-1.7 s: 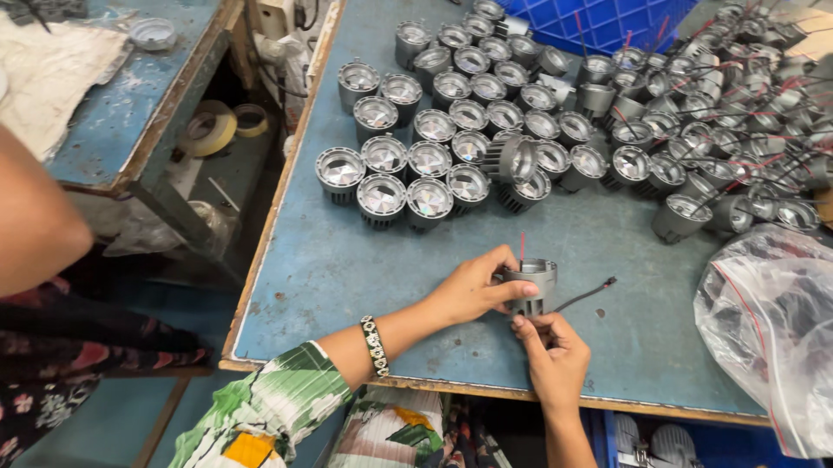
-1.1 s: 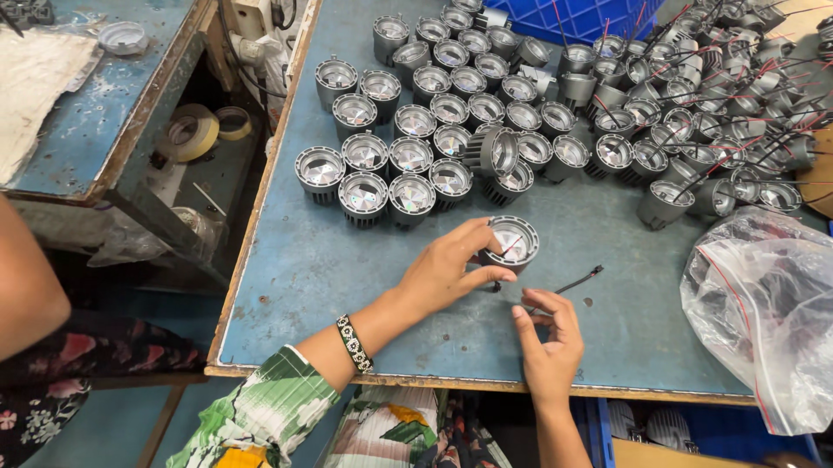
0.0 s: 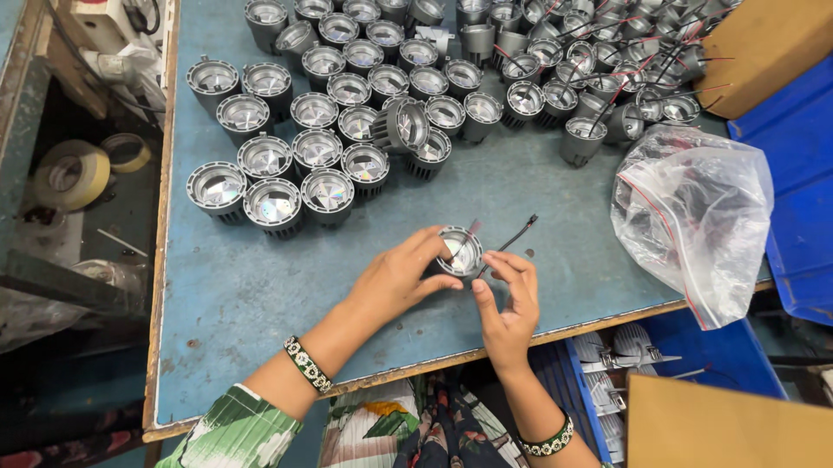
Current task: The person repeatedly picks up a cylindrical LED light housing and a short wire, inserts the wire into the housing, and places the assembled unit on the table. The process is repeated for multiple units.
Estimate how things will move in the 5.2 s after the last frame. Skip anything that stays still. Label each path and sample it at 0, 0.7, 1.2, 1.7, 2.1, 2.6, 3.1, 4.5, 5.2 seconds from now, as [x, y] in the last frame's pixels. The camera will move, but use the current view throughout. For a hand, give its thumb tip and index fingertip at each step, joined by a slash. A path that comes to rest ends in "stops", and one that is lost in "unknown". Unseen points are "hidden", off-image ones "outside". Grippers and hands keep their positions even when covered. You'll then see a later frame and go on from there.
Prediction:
grey cylindrical LED housing: [456, 252] [461, 263] [583, 183] [599, 174] stops
grey cylindrical LED housing: [398, 125] [398, 125] [398, 125] [398, 125] [398, 125] [427, 143] [445, 233] [443, 241] [411, 210]
short black wire with red tip: [465, 238] [512, 234] [628, 145] stops
short black wire with red tip: [509, 243] [509, 243] [509, 243] [509, 243] [509, 243] [509, 243] [509, 243] [529, 232] [470, 251]
left hand: [458, 287]/[444, 253] [463, 292]/[449, 225] [448, 255]/[434, 212] [436, 246]/[425, 211] [429, 236]/[416, 205] [422, 229]/[392, 182] [443, 272]/[422, 197] [449, 270]/[434, 212] [392, 204]/[426, 209]
right hand: [473, 282]/[484, 260] [485, 247]/[486, 241] [605, 162]/[611, 161] [577, 183]/[608, 160] [426, 177]/[439, 142] [436, 178]/[451, 162] [501, 242]/[498, 216] [541, 244]/[541, 237] [507, 284]/[511, 276]

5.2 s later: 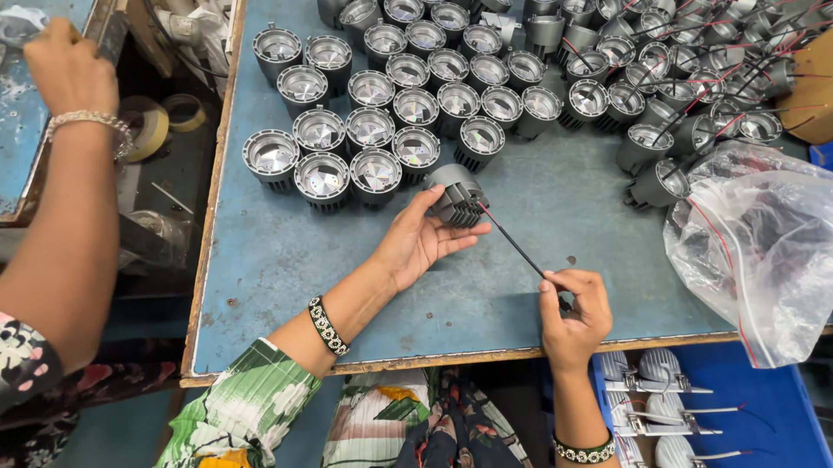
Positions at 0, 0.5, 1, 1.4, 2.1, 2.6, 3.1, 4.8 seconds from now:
grey cylindrical LED housing: [454, 195] [463, 198] [480, 218] [485, 226] [493, 227] [498, 237] [505, 246] hidden
short black wire with red tip: [514, 243] [519, 245] [520, 252] [515, 255] [516, 258] [522, 266] [504, 238] hidden
left hand: [437, 187]/[469, 196] [453, 199]/[462, 196] [476, 226]/[469, 211] [485, 241]/[480, 219] [488, 243]/[495, 215] [494, 255]/[500, 226] [504, 279]/[509, 244] unknown
right hand: [545, 283]/[551, 275] [544, 279]/[550, 271] [541, 274]/[547, 268] [535, 271]/[540, 261] [522, 269]/[530, 254] [528, 272]/[540, 254] [546, 261]/[550, 246] [617, 250]/[619, 254]

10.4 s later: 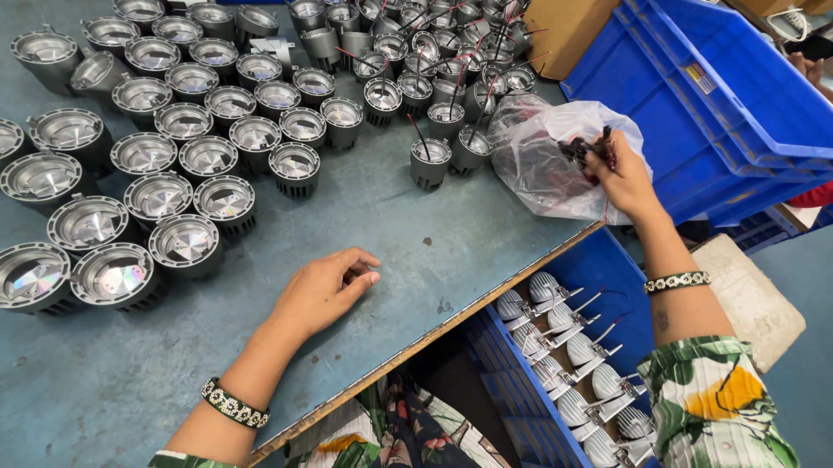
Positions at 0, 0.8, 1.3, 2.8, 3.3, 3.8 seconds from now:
clear plastic zip bag: [565, 159] [522, 178] stops
bundle of black and red wires: [588, 152] [552, 165] [444, 219] stops
short black wire with red tip: hidden hidden hidden [512, 206] [508, 205] [509, 230]
left hand: [373, 279]/[372, 264] [378, 269]/[376, 258] [349, 243]/[349, 242] unknown
right hand: [589, 159]/[594, 149] [610, 119]/[589, 161] [502, 186]/[475, 183] [538, 201]/[534, 196] [540, 201]/[532, 207] [547, 212]/[542, 230]

